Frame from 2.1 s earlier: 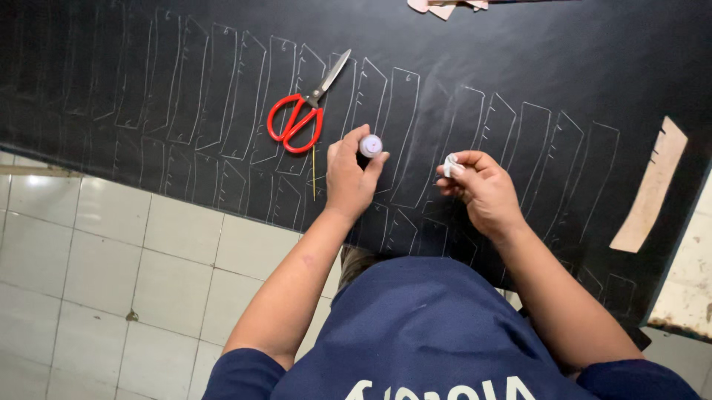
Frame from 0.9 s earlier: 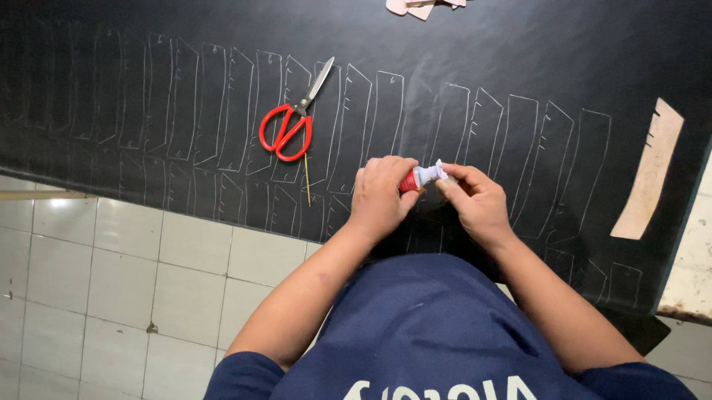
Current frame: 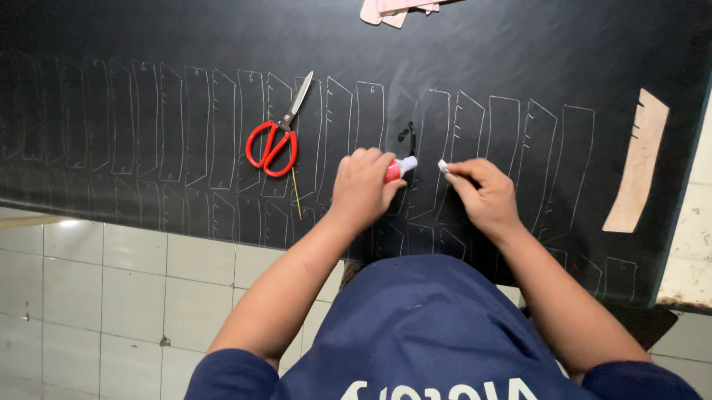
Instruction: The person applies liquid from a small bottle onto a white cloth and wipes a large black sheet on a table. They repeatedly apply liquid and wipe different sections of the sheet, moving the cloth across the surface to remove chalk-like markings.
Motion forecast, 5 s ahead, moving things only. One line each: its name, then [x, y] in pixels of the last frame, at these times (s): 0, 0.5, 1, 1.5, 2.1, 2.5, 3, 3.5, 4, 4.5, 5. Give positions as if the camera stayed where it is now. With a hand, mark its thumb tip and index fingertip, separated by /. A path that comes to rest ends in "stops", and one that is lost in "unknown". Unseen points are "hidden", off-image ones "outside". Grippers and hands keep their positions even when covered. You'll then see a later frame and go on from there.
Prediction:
small white bottle with red label: [396, 169] [332, 189] [328, 198] [328, 198] [327, 198] [362, 204] [390, 203] [378, 205] [355, 202] [340, 205] [338, 205]
small white cloth: [444, 167] [395, 184] [406, 177] [387, 217] [398, 181] [407, 171] [432, 176] [390, 207] [397, 176] [400, 168] [395, 203]
left hand: [401, 185]/[393, 162] [347, 193]/[320, 170] [343, 199]/[317, 177] [345, 200]/[317, 178] [344, 201]/[318, 179] [366, 217]/[357, 186] [396, 218]/[383, 205] [385, 217]/[375, 195] [365, 211]/[350, 187] [356, 210]/[334, 188] [354, 210]/[332, 189]
right hand: [450, 176]/[448, 165] [408, 184]/[398, 185] [409, 190]/[406, 188] [401, 221]/[392, 219] [412, 188]/[403, 188] [413, 183]/[412, 176] [436, 186]/[436, 179] [400, 215]/[395, 206] [410, 180]/[402, 181] [406, 181]/[402, 179] [404, 213]/[396, 207]

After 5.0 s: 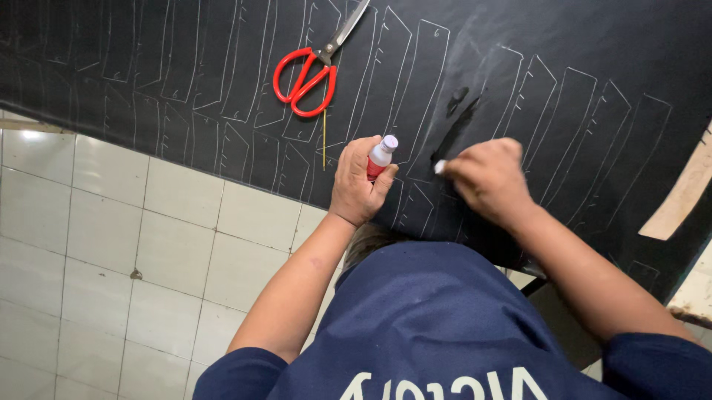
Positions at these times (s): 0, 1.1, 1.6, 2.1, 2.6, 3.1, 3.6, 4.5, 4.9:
small white bottle with red label: [379, 158] [376, 158] [377, 155] [417, 158] [420, 147] [368, 142] [366, 146] stops
small white cloth: [441, 168] [426, 138] [408, 169] [482, 99] [448, 136] [435, 108] [431, 127] [403, 172] [426, 118]
left hand: [396, 167]/[377, 138] [391, 168]/[372, 137] [392, 165]/[373, 135] [428, 170]/[419, 138] [429, 157]/[420, 135] [383, 152]/[361, 126] [383, 156]/[358, 132] stops
right hand: [448, 179]/[441, 171] [428, 156]/[422, 150] [425, 163]/[416, 159] [485, 110]/[487, 107] [453, 147]/[456, 140] [439, 117]/[440, 112] [441, 137]/[437, 130] [418, 171]/[412, 165] [439, 122]/[432, 118]

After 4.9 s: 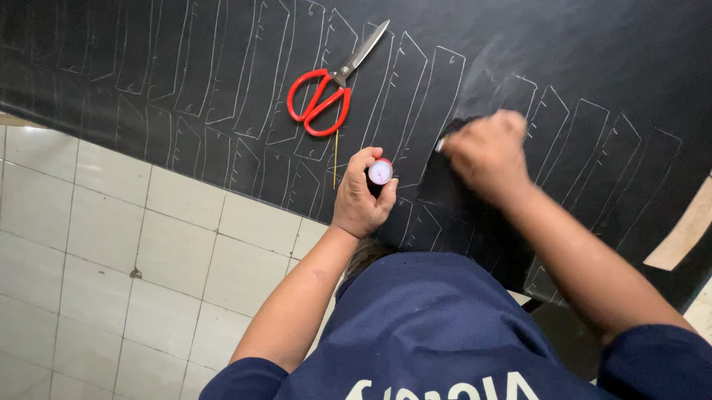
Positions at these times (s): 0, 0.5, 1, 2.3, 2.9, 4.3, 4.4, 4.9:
small white bottle with red label: [379, 172] [380, 172] [382, 171] [520, 143] [518, 144] [435, 142] [430, 141] [423, 141]
small white cloth: [439, 144] [465, 85] [467, 74] [548, 166] [547, 172] [517, 145] [529, 116] [519, 73]
left hand: [394, 182]/[372, 158] [395, 181]/[373, 157] [396, 180]/[374, 156] [517, 162]/[514, 138] [519, 159]/[507, 140] [445, 153]/[437, 122] [442, 153]/[432, 121] [434, 153]/[421, 122]
right hand: [452, 149]/[446, 145] [468, 93]/[469, 92] [469, 73]/[470, 79] [550, 174]/[553, 159] [552, 177]/[549, 170] [522, 143]/[526, 137] [531, 116]/[535, 112] [526, 67]/[529, 69]

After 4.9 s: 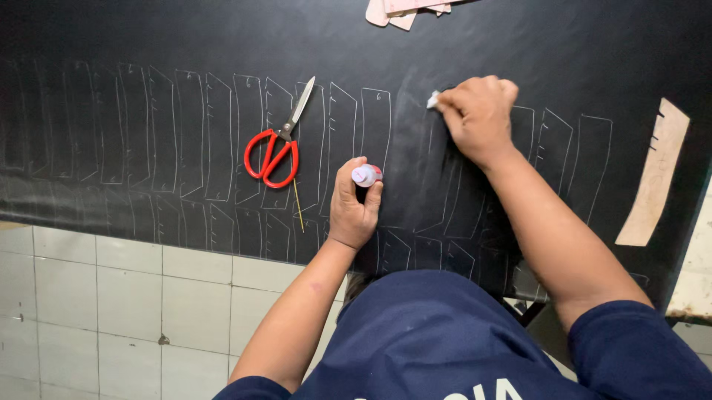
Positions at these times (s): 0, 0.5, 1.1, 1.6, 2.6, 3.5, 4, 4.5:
small white bottle with red label: [367, 176] [367, 176] [367, 176] [367, 178] [369, 178] [367, 181] [377, 176] [456, 166]
small white cloth: [433, 100] [423, 169] [477, 99] [411, 219] [438, 225] [457, 180] [459, 160] [539, 121]
left hand: [380, 184]/[360, 160] [379, 184]/[359, 160] [380, 184]/[359, 160] [380, 185]/[360, 162] [382, 186]/[362, 161] [382, 185]/[363, 158] [390, 183]/[374, 155] [465, 181]/[455, 149]
right hand: [436, 94]/[440, 95] [433, 169]/[427, 167] [472, 110]/[473, 110] [427, 221]/[420, 219] [453, 223]/[444, 220] [456, 184]/[456, 182] [458, 157]/[460, 154] [538, 127]/[542, 126]

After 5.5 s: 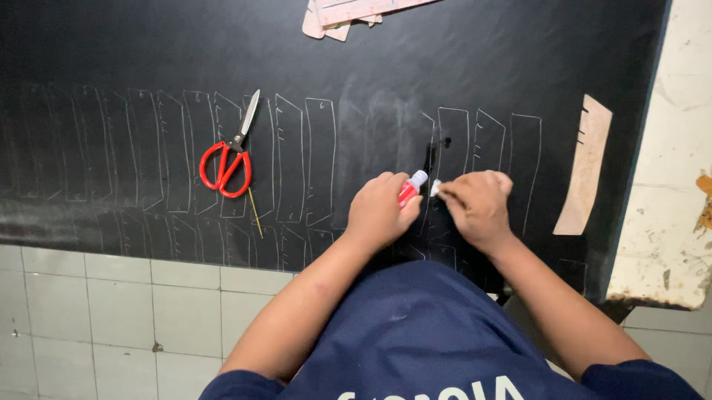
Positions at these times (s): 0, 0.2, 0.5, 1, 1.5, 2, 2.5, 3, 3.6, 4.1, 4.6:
small white bottle with red label: [408, 190] [384, 188] [351, 181] [345, 188] [345, 193] [343, 193] [343, 193] [339, 193] [314, 202] stops
small white cloth: [436, 188] [426, 150] [420, 149] [408, 193] [433, 197] [408, 240] [383, 236] [401, 183] [380, 194] [374, 231] [362, 232]
left hand: [420, 200]/[408, 182] [394, 199]/[381, 172] [366, 191]/[348, 165] [358, 197]/[339, 175] [357, 200]/[338, 179] [358, 200]/[337, 178] [356, 200]/[335, 177] [352, 199]/[331, 174] [330, 206]/[305, 185] stops
right hand: [441, 195]/[443, 191] [430, 155]/[428, 150] [423, 147]/[427, 144] [424, 191]/[414, 191] [438, 212]/[434, 211] [422, 245]/[415, 240] [396, 237]/[391, 234] [406, 195]/[401, 193] [388, 188]/[382, 185] [380, 238]/[375, 234] [373, 236]/[371, 233]

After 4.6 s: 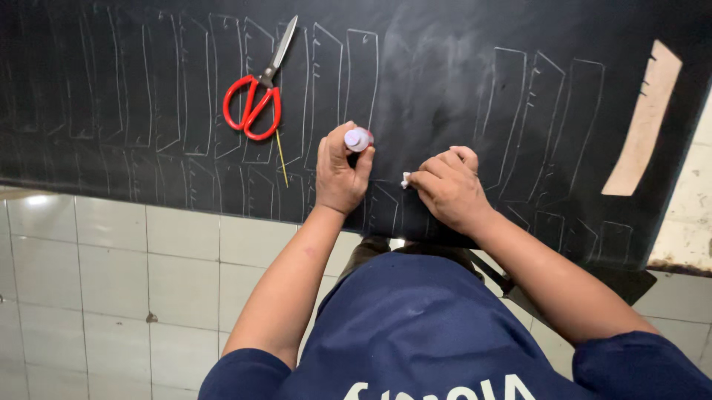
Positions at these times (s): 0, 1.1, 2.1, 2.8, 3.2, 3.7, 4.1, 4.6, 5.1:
small white bottle with red label: [358, 139] [468, 131] [466, 102] [437, 124] [436, 124] [435, 127] [480, 164] [507, 152] [480, 151]
small white cloth: [406, 179] [525, 24] [517, 25] [508, 43] [544, 46] [500, 163] [556, 88] [535, 153] [540, 68]
left hand: [373, 148]/[353, 121] [480, 145]/[469, 111] [480, 116]/[466, 85] [452, 134]/[438, 106] [452, 136]/[438, 106] [449, 138]/[436, 108] [489, 180]/[484, 148] [520, 167]/[500, 149] [490, 166]/[481, 136]
right hand: [417, 183]/[416, 180] [535, 24]/[537, 22] [518, 32]/[519, 25] [513, 43]/[515, 45] [539, 62]/[537, 63] [519, 166]/[501, 161] [565, 97]/[564, 94] [540, 166]/[544, 160] [542, 75]/[541, 73]

